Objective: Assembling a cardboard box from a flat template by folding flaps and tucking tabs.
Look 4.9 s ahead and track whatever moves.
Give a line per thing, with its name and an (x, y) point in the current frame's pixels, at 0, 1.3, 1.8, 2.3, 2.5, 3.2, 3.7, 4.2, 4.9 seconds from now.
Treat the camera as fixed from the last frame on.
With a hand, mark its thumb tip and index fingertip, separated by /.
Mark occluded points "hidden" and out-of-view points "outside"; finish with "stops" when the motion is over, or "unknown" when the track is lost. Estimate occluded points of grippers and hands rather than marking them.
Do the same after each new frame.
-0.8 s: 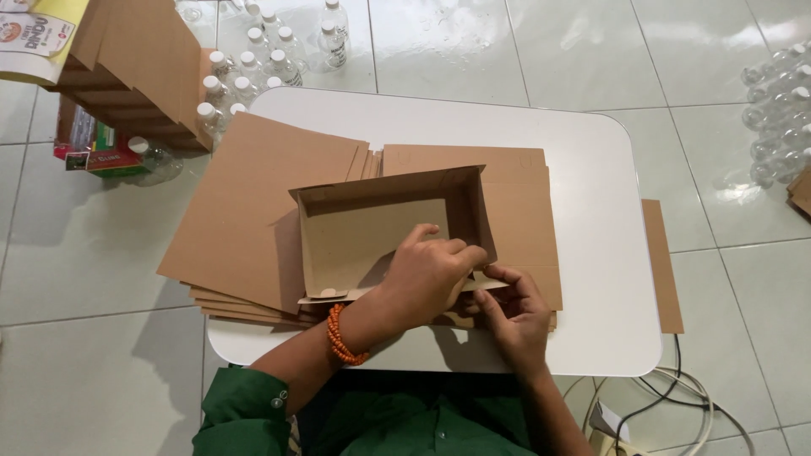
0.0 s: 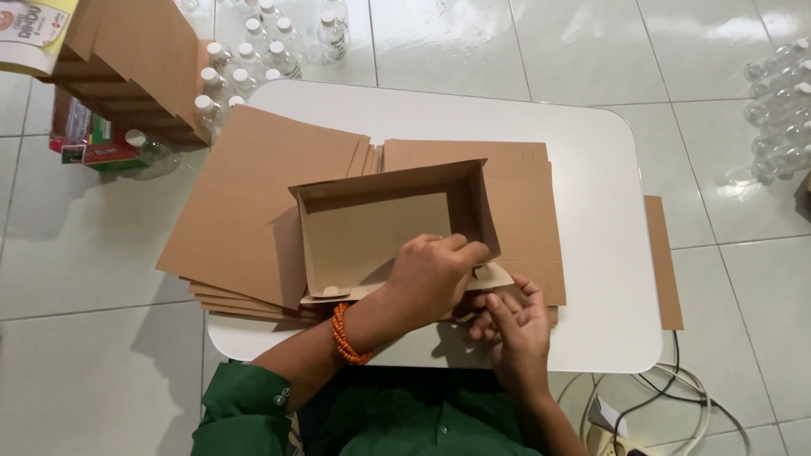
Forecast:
left hand: (469, 265)/(483, 260) (464, 266)/(484, 261) (458, 270)/(478, 272) (465, 276)/(479, 279) (466, 276)/(480, 277) (479, 290)/(483, 292) (474, 292)/(482, 294) (481, 295)/(483, 285) (467, 286)/(471, 292)
right hand: (492, 299)/(511, 279) (491, 292)/(480, 296) (484, 290)/(474, 291) (492, 290)/(486, 297) (492, 292)/(491, 295) (492, 296)/(487, 297) (488, 294)/(483, 297) (487, 294)/(477, 294) (497, 291)/(499, 284)

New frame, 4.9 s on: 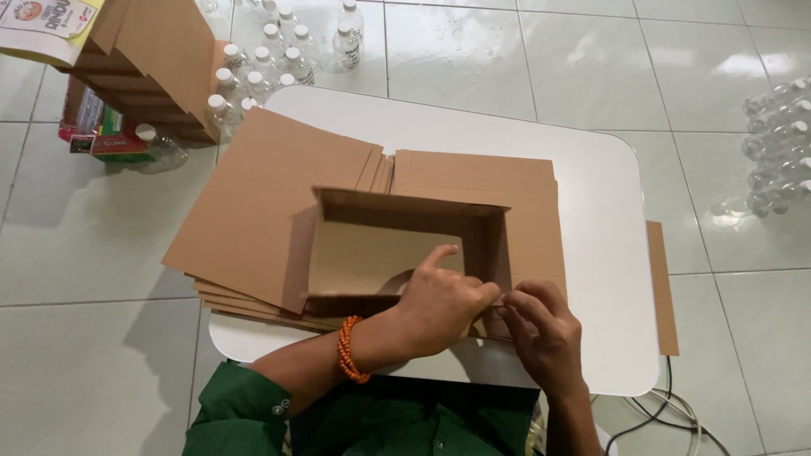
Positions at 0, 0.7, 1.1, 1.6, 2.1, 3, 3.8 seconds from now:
open brown cardboard box: (409, 256) (458, 268) (463, 262) (465, 266) (469, 265) (572, 220) (620, 264)
left hand: (474, 302)/(478, 308) (403, 198)/(400, 167) (372, 194)/(393, 202) (407, 204)/(415, 191) (401, 313)/(386, 283) (377, 291)/(368, 257) (395, 281)/(388, 258)
right hand: (504, 308)/(505, 302) (562, 317)/(574, 290) (567, 275)/(560, 257) (564, 275)/(556, 257) (566, 269)/(547, 268) (651, 311)/(674, 299) (610, 346)/(626, 348)

